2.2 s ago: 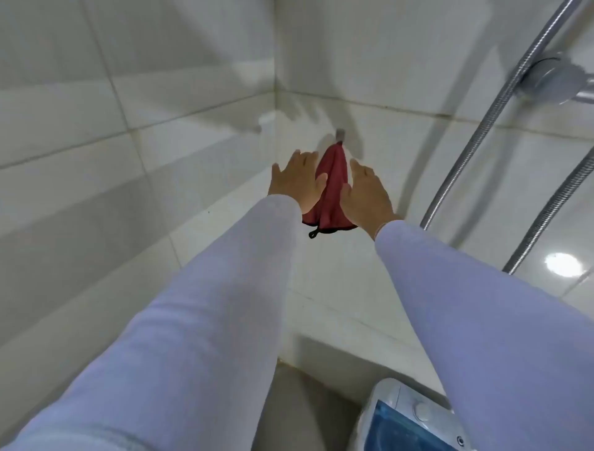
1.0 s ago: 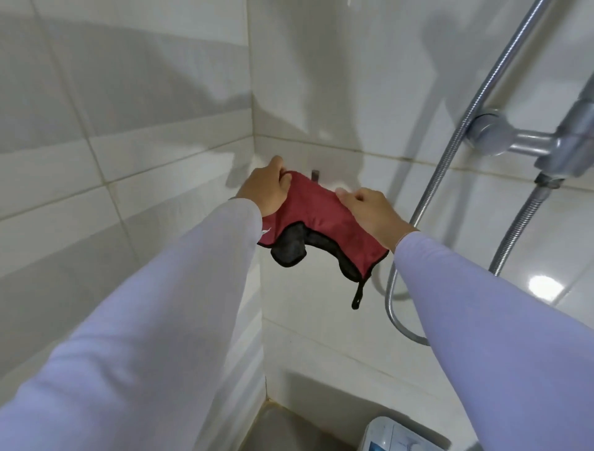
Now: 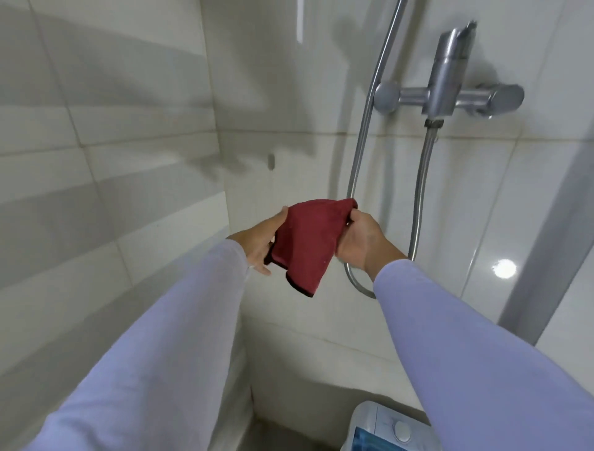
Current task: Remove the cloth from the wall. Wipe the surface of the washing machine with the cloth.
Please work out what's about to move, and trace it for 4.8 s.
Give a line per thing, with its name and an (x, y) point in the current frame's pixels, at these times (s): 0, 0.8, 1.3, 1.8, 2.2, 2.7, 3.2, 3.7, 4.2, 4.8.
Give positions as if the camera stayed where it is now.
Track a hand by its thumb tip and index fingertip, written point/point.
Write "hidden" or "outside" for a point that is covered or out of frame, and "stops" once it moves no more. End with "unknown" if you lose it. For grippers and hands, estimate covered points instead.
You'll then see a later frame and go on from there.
red cloth with black trim: (310, 240) (322, 367) (394, 438) outside outside outside outside outside outside outside
left hand: (288, 207)/(293, 230) (316, 337)/(314, 327) (393, 437)/(396, 412) outside/(425, 438) outside/(406, 421) (404, 448)/(396, 414) (400, 444)/(395, 423) (402, 447)/(396, 426) (402, 445)/(396, 421) outside/(398, 424)
right hand: (344, 213)/(324, 209) (330, 366)/(351, 337) (402, 446)/(406, 429) outside outside/(475, 446) (443, 447)/(438, 439) outside/(434, 445) outside outside outside

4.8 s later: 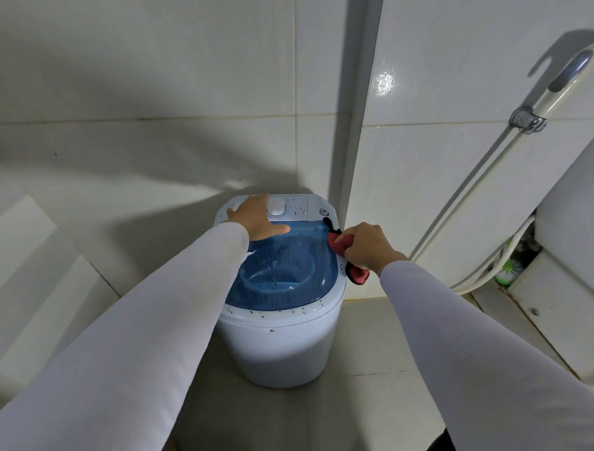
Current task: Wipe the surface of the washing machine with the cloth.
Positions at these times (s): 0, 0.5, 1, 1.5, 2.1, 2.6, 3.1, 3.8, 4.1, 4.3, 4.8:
red cloth with black trim: (343, 246) (344, 264) (345, 284) (365, 276) (333, 302) (298, 324) (260, 330) (256, 275) (242, 300) (246, 298) (249, 314)
left hand: (289, 227)/(269, 197) (288, 268)/(272, 210) (289, 272)/(273, 214) (282, 268)/(259, 215) (242, 333)/(217, 269) (244, 324)/(191, 264) (239, 315)/(185, 263) (250, 318)/(188, 280) (262, 318)/(187, 293) (267, 319)/(189, 296) (264, 316)/(182, 303)
right hand: (348, 244)/(333, 249) (347, 261)/(336, 266) (353, 285)/(337, 287) (358, 266)/(351, 267) (339, 306)/(329, 298) (301, 330)/(297, 317) (257, 332)/(257, 322) (265, 274)/(236, 268) (248, 293)/(216, 295) (257, 291)/(225, 300) (266, 305)/(233, 319)

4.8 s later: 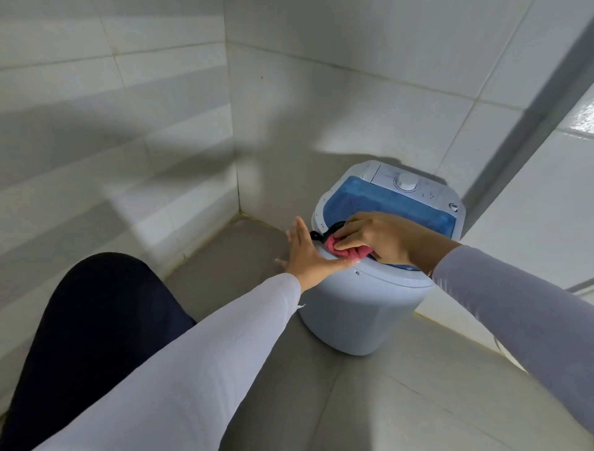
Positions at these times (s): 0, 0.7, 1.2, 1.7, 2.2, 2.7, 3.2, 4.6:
red cloth with black trim: (347, 248) (331, 220) (332, 201) (340, 189) (354, 177) (361, 169) (371, 166) (385, 177)
left hand: (358, 257)/(298, 217) (344, 243)/(294, 196) (327, 223)/(291, 166) (332, 201)/(306, 152) (331, 203)/(312, 154) (340, 180)/(319, 139) (344, 183)/(329, 140) (362, 172)/(361, 139)
right hand: (364, 250)/(333, 245) (346, 216)/(314, 214) (337, 193)/(318, 199) (350, 185)/(335, 193) (359, 172)/(347, 177) (368, 166)/(350, 167) (384, 158)/(357, 158) (396, 174)/(371, 172)

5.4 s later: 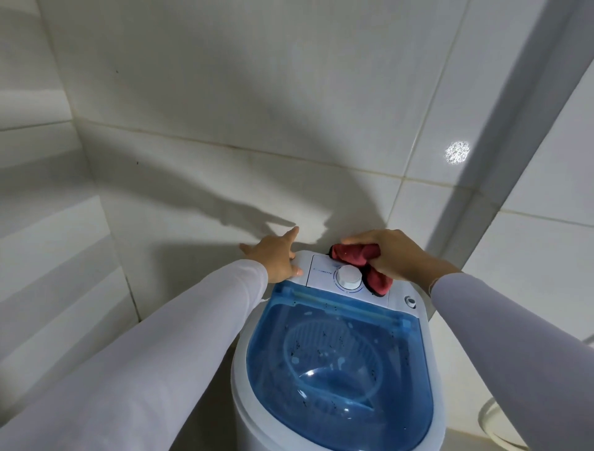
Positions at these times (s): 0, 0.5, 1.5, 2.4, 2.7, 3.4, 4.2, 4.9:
red cloth with black trim: (362, 259) (370, 269) (389, 306) (371, 291) (390, 285) (281, 280) (280, 298) (314, 301)
left hand: (299, 268)/(295, 222) (299, 269)/(295, 223) (301, 270)/(294, 224) (299, 268)/(294, 227) (281, 271)/(269, 233) (269, 344)/(242, 276) (259, 348)/(232, 276) (258, 344)/(230, 275)
right hand: (381, 253)/(341, 237) (388, 265)/(350, 257) (407, 296)/(369, 301) (383, 292)/(348, 282) (415, 278)/(370, 274) (305, 281)/(268, 253) (286, 302)/(265, 285) (332, 302)/(301, 300)

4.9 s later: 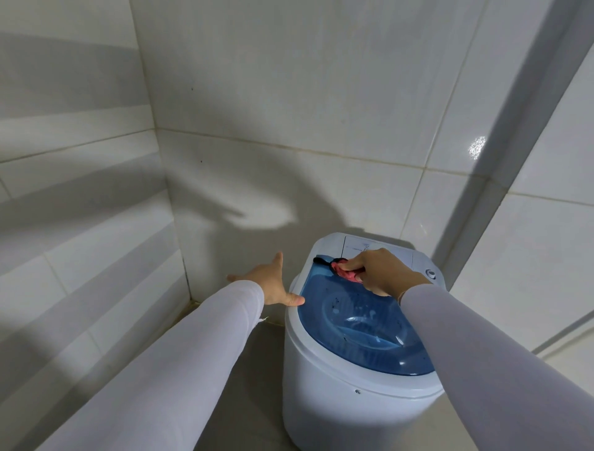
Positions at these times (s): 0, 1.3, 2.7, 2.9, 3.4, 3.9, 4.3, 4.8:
red cloth with black trim: (348, 271) (452, 305) (344, 282) (354, 283) (382, 287) (416, 297) (430, 302) (407, 278)
left hand: (304, 301)/(277, 250) (303, 301)/(284, 245) (303, 301)/(282, 246) (303, 301)/(282, 246) (303, 300)/(284, 247) (303, 300)/(284, 248) (304, 299)/(285, 249) (304, 299)/(292, 248)
right hand: (363, 271)/(337, 270) (451, 295)/(428, 286) (355, 277)/(330, 276) (359, 279)/(340, 277) (384, 283)/(368, 280) (413, 295)/(401, 292) (426, 298)/(412, 292) (417, 273)/(385, 257)

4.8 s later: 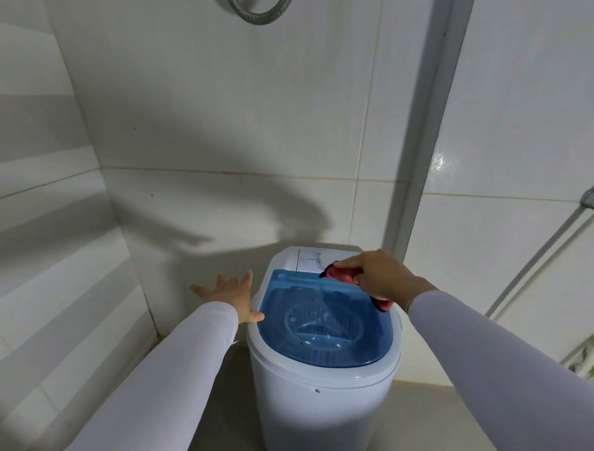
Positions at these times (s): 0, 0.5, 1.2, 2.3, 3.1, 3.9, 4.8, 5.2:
red cloth with black trim: (351, 278) (272, 296) (300, 304) (366, 310) (373, 293) (290, 311) (326, 319) (341, 322)
left hand: (264, 313)/(248, 266) (262, 312)/(237, 272) (264, 323)/(239, 273) (264, 321)/(240, 275) (264, 322)/(242, 273) (263, 321)/(236, 277) stops
right hand: (357, 273)/(331, 262) (279, 297)/(258, 294) (308, 300)/(288, 303) (361, 307)/(348, 306) (367, 290)/(355, 283) (296, 310)/(277, 308) (332, 314)/(312, 318) (345, 318)/(327, 320)

